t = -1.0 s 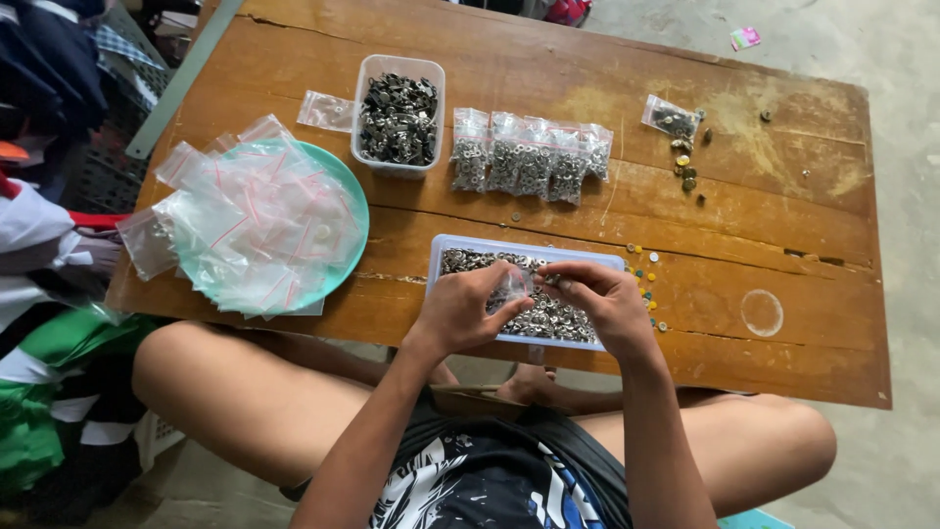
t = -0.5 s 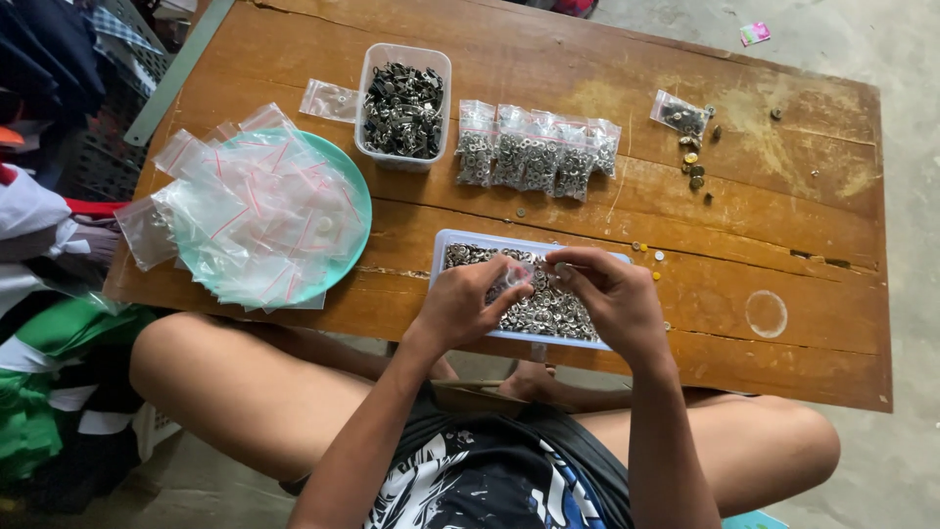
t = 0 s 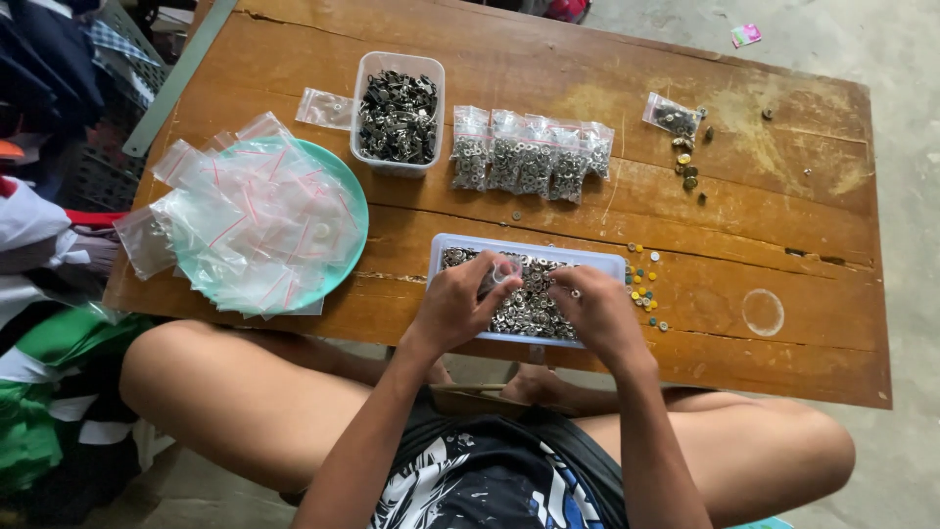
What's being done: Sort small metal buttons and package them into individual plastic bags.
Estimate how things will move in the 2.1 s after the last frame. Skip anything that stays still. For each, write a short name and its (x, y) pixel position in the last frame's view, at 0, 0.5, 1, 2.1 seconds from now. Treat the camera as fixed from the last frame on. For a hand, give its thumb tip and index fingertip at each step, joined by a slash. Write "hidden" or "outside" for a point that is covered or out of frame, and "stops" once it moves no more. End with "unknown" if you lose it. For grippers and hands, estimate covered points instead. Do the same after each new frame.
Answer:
right hand: (551, 291)/(547, 277) (542, 297)/(535, 282) (524, 305)/(518, 291) (552, 282)/(536, 260)

